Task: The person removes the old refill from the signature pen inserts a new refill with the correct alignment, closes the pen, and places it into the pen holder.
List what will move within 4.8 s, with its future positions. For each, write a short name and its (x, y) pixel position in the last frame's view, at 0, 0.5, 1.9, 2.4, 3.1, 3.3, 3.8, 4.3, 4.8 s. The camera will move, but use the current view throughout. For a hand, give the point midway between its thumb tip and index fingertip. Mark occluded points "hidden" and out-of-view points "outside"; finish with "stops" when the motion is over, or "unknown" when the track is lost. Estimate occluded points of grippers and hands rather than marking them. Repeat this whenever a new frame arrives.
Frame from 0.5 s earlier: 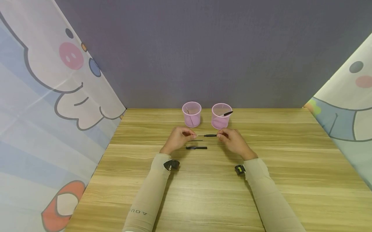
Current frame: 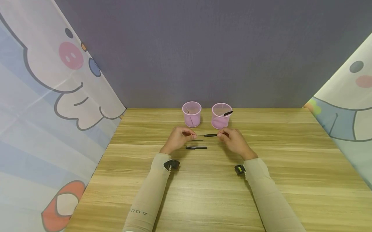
black pen grip section with refill: (211, 135) (213, 134) (215, 132) (215, 132) (217, 132) (217, 131) stops
black pen barrel with clip: (196, 148) (196, 148) (197, 147) (197, 148) (196, 144) (197, 142) (195, 139) (193, 136) (192, 135)
left hand: (196, 138) (191, 135) (189, 151) (190, 151) (191, 147) (191, 146) (188, 141) (186, 139) (185, 138)
right hand: (220, 137) (221, 136) (224, 134) (224, 134) (225, 133) (225, 133) stops

